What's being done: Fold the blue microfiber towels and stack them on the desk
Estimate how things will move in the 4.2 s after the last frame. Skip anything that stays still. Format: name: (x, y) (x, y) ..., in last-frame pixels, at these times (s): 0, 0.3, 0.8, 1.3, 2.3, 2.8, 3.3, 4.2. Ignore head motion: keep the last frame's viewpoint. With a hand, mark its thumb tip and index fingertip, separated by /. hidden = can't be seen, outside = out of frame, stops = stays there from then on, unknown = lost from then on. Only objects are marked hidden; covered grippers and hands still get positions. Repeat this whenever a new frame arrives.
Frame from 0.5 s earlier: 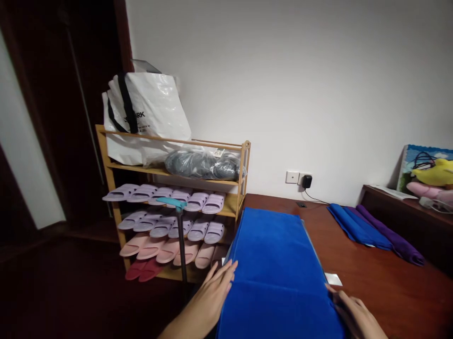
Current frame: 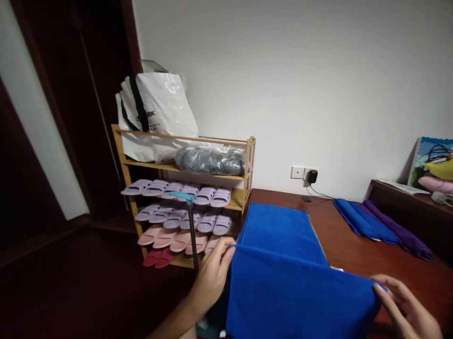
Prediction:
blue microfiber towel: (301, 299) (302, 263) (286, 248) (283, 238) (274, 240) (279, 243) (279, 249) (282, 235)
left hand: (233, 248)/(236, 250) (237, 194)/(238, 195) (248, 179)/(250, 178) (251, 183)/(250, 182) (269, 213)/(267, 203) (274, 243)/(274, 224) (265, 278)/(270, 249) (273, 255)/(273, 237)

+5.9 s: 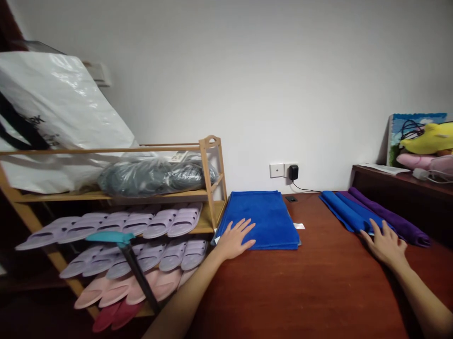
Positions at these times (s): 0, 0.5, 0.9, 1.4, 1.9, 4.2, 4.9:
blue microfiber towel: (347, 213) (346, 214) (350, 231) (359, 299) outside outside outside
left hand: (255, 242)/(256, 225) (255, 242)/(256, 225) (255, 242)/(256, 226) (256, 278)/(260, 258) outside/(294, 308) outside outside/(281, 337)
right hand: (361, 230)/(368, 221) (354, 227)/(360, 227) (365, 257)/(368, 256) (350, 289)/(364, 288) outside/(316, 319) outside outside

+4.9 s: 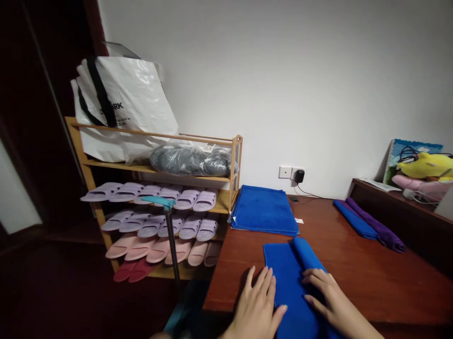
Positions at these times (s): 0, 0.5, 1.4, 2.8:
blue microfiber towel: (301, 282) (297, 292) (303, 298) (295, 296)
left hand: (286, 305)/(280, 279) (252, 296)/(255, 273) (265, 312)/(268, 277) (246, 289)/(252, 262)
right hand: (307, 294)/(301, 286) (344, 283)/(331, 273) (367, 303)/(348, 286) (343, 278)/(342, 264)

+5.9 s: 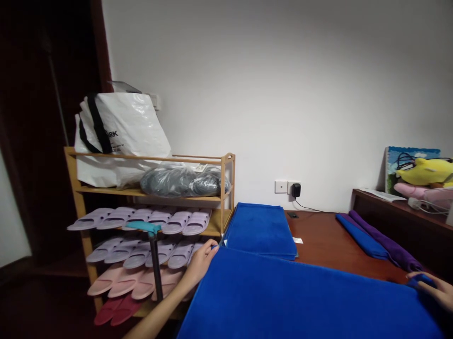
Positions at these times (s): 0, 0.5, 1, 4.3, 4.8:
blue microfiber towel: (304, 303) (306, 303) (297, 279) (346, 268) (313, 251)
left hand: (218, 247)/(217, 251) (221, 244)/(218, 249) (222, 236)/(220, 240) (282, 193)/(280, 186) (241, 174)/(237, 181)

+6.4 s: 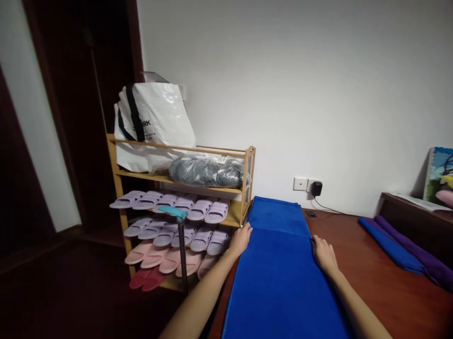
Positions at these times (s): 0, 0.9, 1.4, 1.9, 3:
blue microfiber towel: (278, 216) (287, 247) (293, 272) hidden hidden
blue microfiber towel: (283, 287) (285, 324) outside (328, 282) (288, 284)
left hand: (251, 230)/(251, 227) (244, 273)/(246, 264) (228, 296)/(229, 311) (249, 171)/(248, 178) (279, 235)/(277, 225)
right hand: (313, 241)/(311, 242) (347, 308)/(336, 295) unknown

